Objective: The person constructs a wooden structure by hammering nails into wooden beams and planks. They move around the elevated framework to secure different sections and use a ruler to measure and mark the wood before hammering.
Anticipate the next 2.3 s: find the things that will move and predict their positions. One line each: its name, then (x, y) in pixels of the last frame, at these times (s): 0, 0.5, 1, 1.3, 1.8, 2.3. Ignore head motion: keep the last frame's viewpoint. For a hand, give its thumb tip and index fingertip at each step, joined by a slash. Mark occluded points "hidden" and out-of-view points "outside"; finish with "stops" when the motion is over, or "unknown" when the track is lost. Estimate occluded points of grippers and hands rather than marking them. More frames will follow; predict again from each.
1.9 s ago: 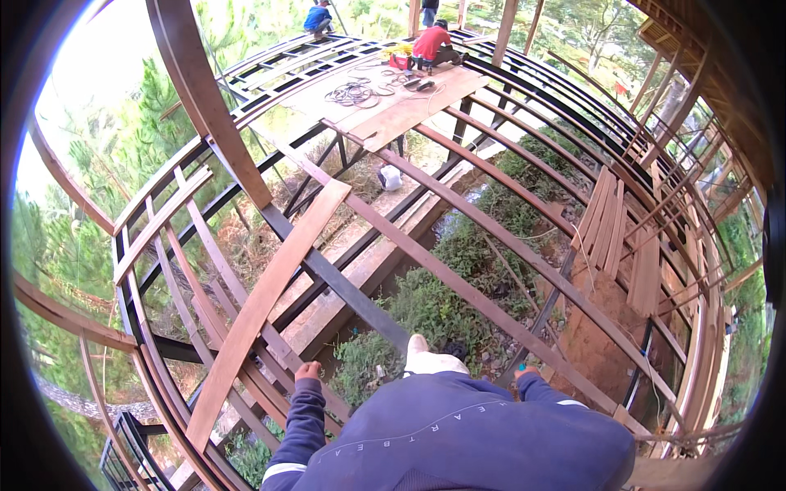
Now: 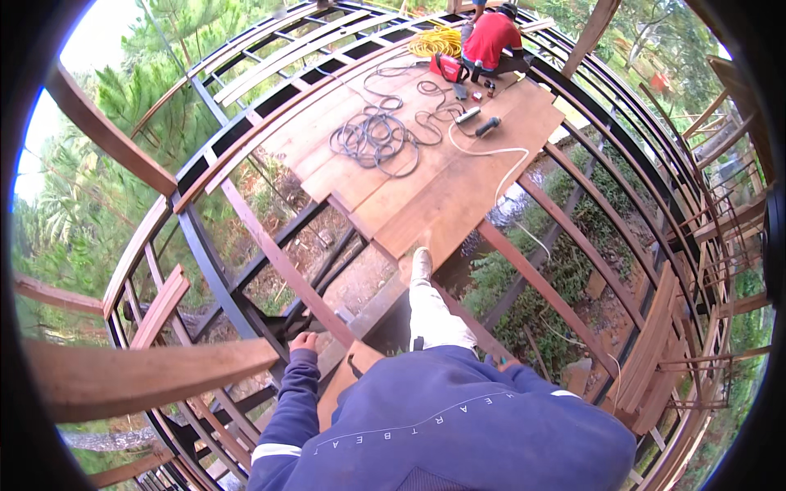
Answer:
small teal-handled hand tool: (497, 361) (476, 163) (439, 136) (433, 81) (425, 20) hidden
left hand: (310, 342)/(309, 344) (318, 254)/(316, 259) (296, 160)/(293, 165) (312, 62)/(311, 66) (320, 78)/(318, 84) (327, 19)/(326, 22)
right hand: (490, 361)/(499, 359) (472, 168)/(480, 168) (434, 137)/(444, 142) (426, 127)/(436, 136) (419, 17)/(423, 28) (412, 40)/(420, 48)

